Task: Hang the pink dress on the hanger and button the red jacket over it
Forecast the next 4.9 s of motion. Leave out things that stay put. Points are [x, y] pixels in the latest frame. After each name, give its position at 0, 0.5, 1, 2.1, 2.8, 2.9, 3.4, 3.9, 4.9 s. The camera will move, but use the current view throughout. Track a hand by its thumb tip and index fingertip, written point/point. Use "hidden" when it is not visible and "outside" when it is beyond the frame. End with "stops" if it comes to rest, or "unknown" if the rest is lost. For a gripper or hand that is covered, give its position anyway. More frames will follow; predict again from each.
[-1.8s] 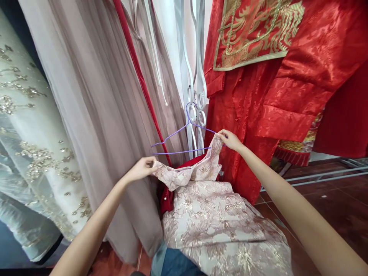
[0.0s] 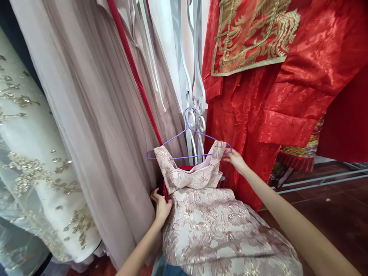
red velvet jacket: [167, 190] [157, 187] [157, 172] [182, 164] [189, 151] [190, 148] [192, 159] [190, 163] [189, 166]
left hand: [169, 199]/[161, 189] [152, 178]/[152, 177] [150, 144]/[151, 147] [164, 150]/[156, 149] [153, 141]/[147, 142] [152, 135]/[147, 137] [187, 161]/[185, 162] [191, 167]/[190, 158] [193, 161]/[192, 159]
right hand: [222, 150]/[220, 151] [214, 171]/[213, 166] [214, 172]/[211, 166] [225, 146]/[224, 145] [234, 120]/[230, 118] [232, 125]/[227, 125] [199, 166]/[202, 168] [194, 170]/[196, 172] [196, 160]/[193, 158]

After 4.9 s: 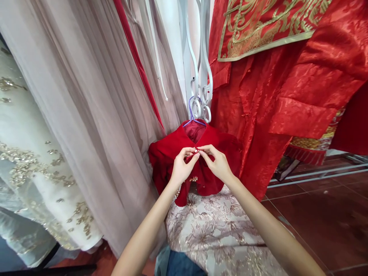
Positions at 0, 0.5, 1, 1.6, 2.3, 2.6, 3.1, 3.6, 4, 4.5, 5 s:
left hand: [198, 154]/[196, 152] [197, 153]/[197, 152] [196, 152]/[198, 151] [196, 157]/[198, 153] [192, 158]/[192, 156] [193, 168]/[194, 165] [178, 169]/[171, 168] [180, 169]/[179, 168] [177, 169]/[177, 167] [180, 171]/[178, 167] [182, 173]/[182, 170]
right hand: [201, 153]/[197, 151] [201, 152]/[197, 150] [200, 152]/[197, 149] [202, 154]/[198, 150] [200, 167]/[204, 156] [207, 176]/[207, 178] [208, 186]/[196, 171] [180, 175]/[180, 171] [183, 172]/[185, 170] [182, 170]/[184, 170] [183, 170]/[185, 166]

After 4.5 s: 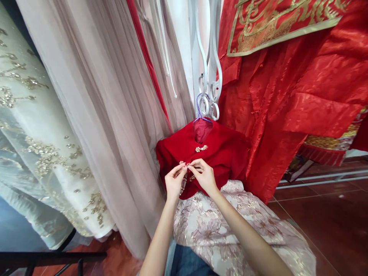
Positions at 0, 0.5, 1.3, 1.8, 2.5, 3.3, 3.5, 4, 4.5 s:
left hand: [186, 168]/[184, 163] [189, 169]/[188, 167] [203, 186]/[197, 183] [194, 180]/[194, 181] [198, 188]/[195, 184] [199, 188]/[198, 185] [199, 188]/[196, 186] [201, 188]/[197, 187] [201, 190]/[198, 188]
right hand: [189, 166]/[190, 166] [190, 167]/[191, 162] [209, 191]/[211, 188] [209, 191]/[209, 187] [201, 184]/[201, 184] [199, 186]/[199, 183] [201, 188]/[199, 185] [202, 188]/[203, 185] [200, 191]/[200, 186]

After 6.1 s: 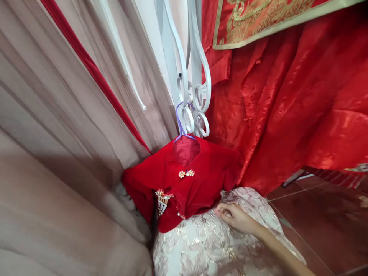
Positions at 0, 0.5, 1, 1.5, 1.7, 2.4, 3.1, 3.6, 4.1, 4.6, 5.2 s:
pink brocade dress: [216, 244] [216, 237] [220, 249] [222, 246] [224, 257] [228, 271] outside stops
right hand: [217, 211]/[216, 215] [215, 218]/[213, 222] [230, 272]/[211, 225] [227, 240]/[221, 236] [241, 257]/[234, 255] [238, 253]/[223, 241] [202, 208]/[193, 190] [193, 233]/[191, 227] [196, 233]/[194, 226] [199, 236]/[196, 227] [199, 233]/[194, 227]

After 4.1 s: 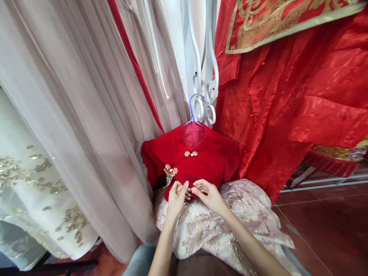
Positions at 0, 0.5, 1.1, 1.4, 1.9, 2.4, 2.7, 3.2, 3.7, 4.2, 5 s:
pink brocade dress: [217, 222] [217, 222] [217, 222] [217, 222] [217, 222] [217, 222] [217, 222] [217, 222] [217, 222] [217, 222] [213, 212]
red velvet jacket: [191, 161] [191, 161] [191, 162] [191, 162] [192, 162] [192, 163] [192, 162] [194, 163] [193, 166] [192, 149] [175, 149]
left hand: [188, 184]/[185, 188] [193, 191]/[190, 191] [193, 194]/[189, 194] [193, 193]/[189, 195] [179, 183]/[178, 183] [174, 172]/[172, 170] [183, 165]/[176, 157] [194, 157]/[194, 158] [190, 154]/[188, 155] [166, 156]/[155, 142] [142, 137]/[144, 135]
right hand: [192, 189]/[192, 187] [194, 191]/[193, 188] [195, 192]/[192, 189] [194, 193]/[192, 189] [194, 194]/[193, 190] [193, 199]/[192, 194] [196, 200]/[193, 196] [196, 200]/[194, 196] [195, 192]/[193, 188] [194, 164]/[211, 150] [219, 140]/[216, 138]

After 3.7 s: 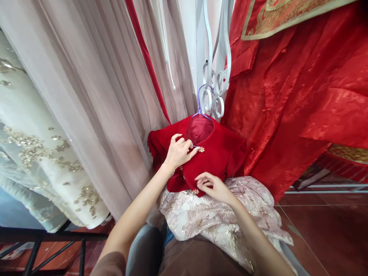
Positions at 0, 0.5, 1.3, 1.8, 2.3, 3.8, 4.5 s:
pink brocade dress: [220, 215] [220, 215] [214, 200] [216, 202] [216, 202] [217, 199] [216, 203]
red velvet jacket: [198, 156] [198, 140] [181, 139] [181, 157] [172, 171] stops
left hand: [195, 146]/[193, 147] [172, 146]/[161, 131] [149, 126]/[151, 125] [175, 155]/[174, 154] [165, 135]/[167, 130] [151, 141]/[151, 142] [170, 137]/[171, 138]
right hand: [198, 182]/[196, 178] [199, 155]/[216, 143] [225, 134]/[223, 131] [227, 131]/[223, 133] [232, 135]/[231, 135] [248, 137]/[246, 137] [256, 143]/[256, 144]

